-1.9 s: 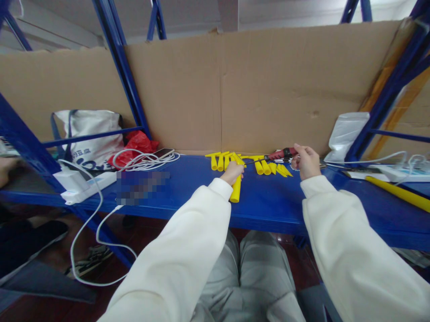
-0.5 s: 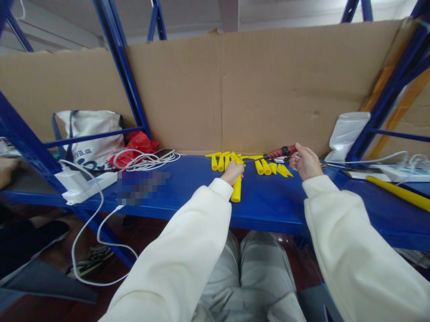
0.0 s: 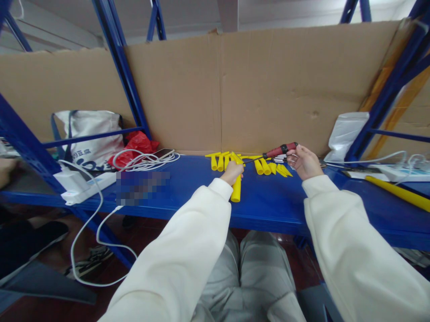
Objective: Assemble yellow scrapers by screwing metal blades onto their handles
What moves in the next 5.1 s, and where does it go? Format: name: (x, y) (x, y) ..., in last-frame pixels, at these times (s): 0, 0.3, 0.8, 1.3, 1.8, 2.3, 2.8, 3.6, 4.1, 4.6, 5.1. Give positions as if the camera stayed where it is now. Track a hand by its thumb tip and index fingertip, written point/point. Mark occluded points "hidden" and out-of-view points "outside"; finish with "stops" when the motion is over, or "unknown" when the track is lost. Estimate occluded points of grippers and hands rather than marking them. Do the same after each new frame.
red and black screwdriver: (275, 152) (276, 154) (276, 152) (277, 155) (277, 154) (276, 152) (275, 153) (275, 155) (277, 155) (271, 163) (259, 174)

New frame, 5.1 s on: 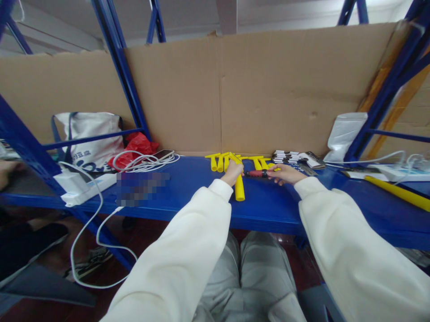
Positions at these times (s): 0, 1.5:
yellow scraper: (239, 181) (239, 162)
left hand: (244, 168)/(243, 160) (246, 179)/(257, 166)
right hand: (262, 174)/(269, 171) (297, 172)/(292, 168)

